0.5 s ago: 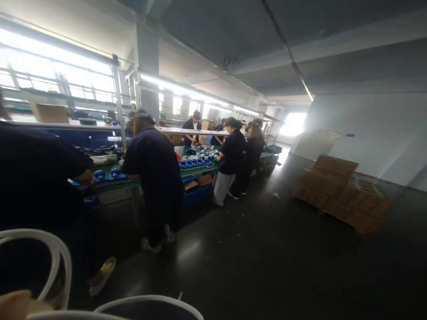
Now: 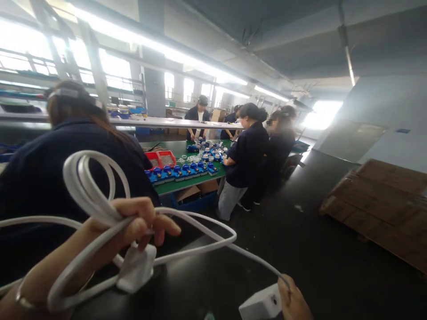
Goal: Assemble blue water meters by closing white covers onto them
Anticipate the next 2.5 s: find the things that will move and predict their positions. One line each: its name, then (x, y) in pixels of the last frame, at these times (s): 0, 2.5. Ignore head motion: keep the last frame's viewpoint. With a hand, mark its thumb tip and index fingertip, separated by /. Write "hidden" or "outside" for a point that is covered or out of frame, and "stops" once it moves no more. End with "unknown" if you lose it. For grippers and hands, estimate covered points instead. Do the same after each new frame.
white power strip with cable: (260, 304) (185, 142)
left hand: (152, 219)/(149, 233) (183, 143)/(182, 144)
right hand: (282, 282)/(278, 278) (190, 144)/(190, 144)

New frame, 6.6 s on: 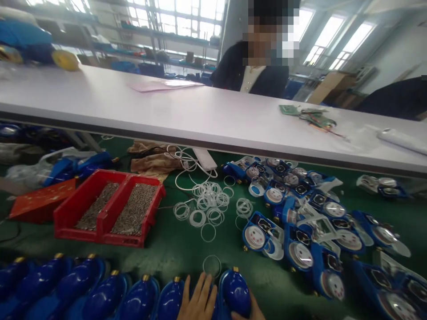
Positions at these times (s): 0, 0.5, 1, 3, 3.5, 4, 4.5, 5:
blue water meter with white dial: (259, 235) (259, 235) (259, 235) (259, 235) (259, 235) (273, 302) (270, 303) outside
translucent sealing ring: (208, 232) (208, 232) (208, 232) (213, 236) (215, 237) outside outside outside
assembled blue meter with brass fittings: (234, 293) (234, 293) (234, 292) (230, 307) stops
assembled blue meter with brass fittings: (204, 302) (202, 303) (200, 304) outside stops

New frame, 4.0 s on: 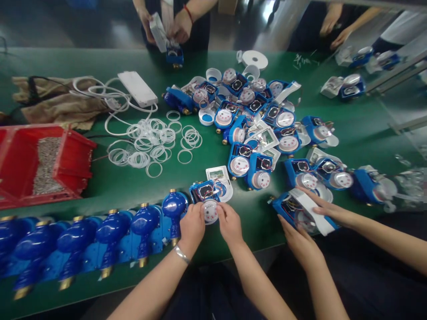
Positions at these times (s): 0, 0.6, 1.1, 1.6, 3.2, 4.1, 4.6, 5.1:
blue water meter with white dial: (206, 201) (207, 202) (210, 212) (215, 224) (227, 226) (241, 226) (250, 224) (248, 224)
white meter cover with blue lid: (220, 181) (220, 181) (220, 181) (227, 198) (253, 221) (270, 223) (277, 222) (274, 223)
translucent sealing ring: (209, 211) (211, 211) (216, 222) (219, 234) hidden hidden hidden hidden
left hand: (202, 207)/(203, 207) (204, 205)/(205, 204) (209, 215)/(211, 216) (210, 229)/(209, 225) (225, 205)/(224, 204) (235, 209)/(236, 207) (246, 217)/(244, 210) (243, 218)/(247, 219)
right hand: (220, 206)/(216, 206) (219, 204)/(215, 207) (224, 214)/(219, 219) (237, 202)/(239, 202) (260, 209)/(245, 214) (282, 212)/(256, 208) (291, 212)/(269, 208) (287, 214)/(275, 215)

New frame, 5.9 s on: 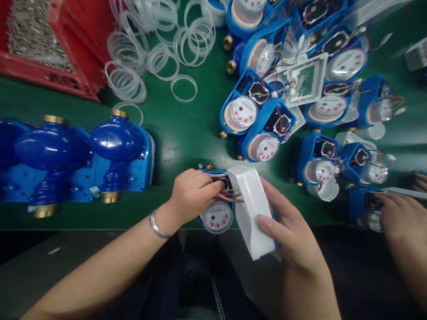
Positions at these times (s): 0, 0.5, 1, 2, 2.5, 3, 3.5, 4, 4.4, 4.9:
blue water meter with white dial: (216, 204) (213, 202) (207, 202) (211, 196) (207, 251) (195, 269) (169, 185) stops
white meter cover with blue lid: (253, 212) (237, 208) (223, 200) (221, 191) (212, 229) (196, 240) hidden hidden hidden hidden
blue water meter with white dial: (269, 133) (269, 133) (269, 133) (269, 133) (269, 133) (269, 133) (269, 133) (270, 133) (256, 188) (254, 198)
white meter cover with blue lid: (295, 118) (295, 118) (295, 118) (295, 118) (295, 118) (295, 118) (295, 118) (295, 118) (280, 148) (280, 171)
translucent sealing ring: (183, 88) (183, 88) (183, 88) (183, 88) (183, 88) (183, 88) (183, 88) (202, 74) (249, 201) (261, 212)
left hand: (226, 193)/(223, 185) (216, 187)/(217, 182) (213, 180)/(218, 181) (218, 191)/(205, 166) (216, 190)/(217, 191) (195, 201)/(200, 215) (156, 90)/(161, 94) (198, 83)/(199, 88) (249, 185)/(244, 190) (255, 205)/(250, 200)
right hand: (258, 213)/(254, 178) (236, 219)/(244, 185) (217, 212)/(229, 184) (206, 208)/(220, 185) (240, 199)/(234, 194) (223, 243)/(212, 215) (177, 189)/(180, 186) (256, 144)/(279, 136) (251, 206)/(264, 187) (270, 209)/(259, 199)

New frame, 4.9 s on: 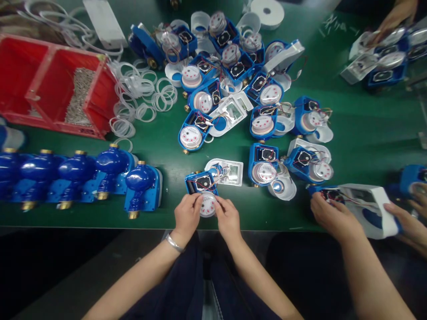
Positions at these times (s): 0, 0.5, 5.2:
left hand: (202, 198)/(203, 196) (196, 185)/(196, 184) (213, 167)/(212, 167)
right hand: (216, 202)/(212, 197) (227, 193)/(225, 193) unknown

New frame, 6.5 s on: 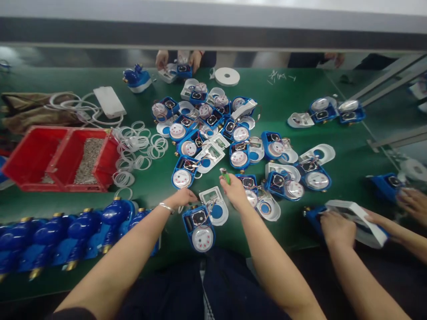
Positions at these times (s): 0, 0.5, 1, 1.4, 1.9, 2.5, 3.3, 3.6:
green utility knife: (225, 176) (203, 195) (203, 192) hidden hidden hidden hidden hidden
right hand: (222, 179)/(220, 178) (205, 205)/(204, 200) (201, 201)/(203, 196) (205, 188)/(206, 191) (199, 187)/(201, 194) (199, 194)/(202, 199) stops

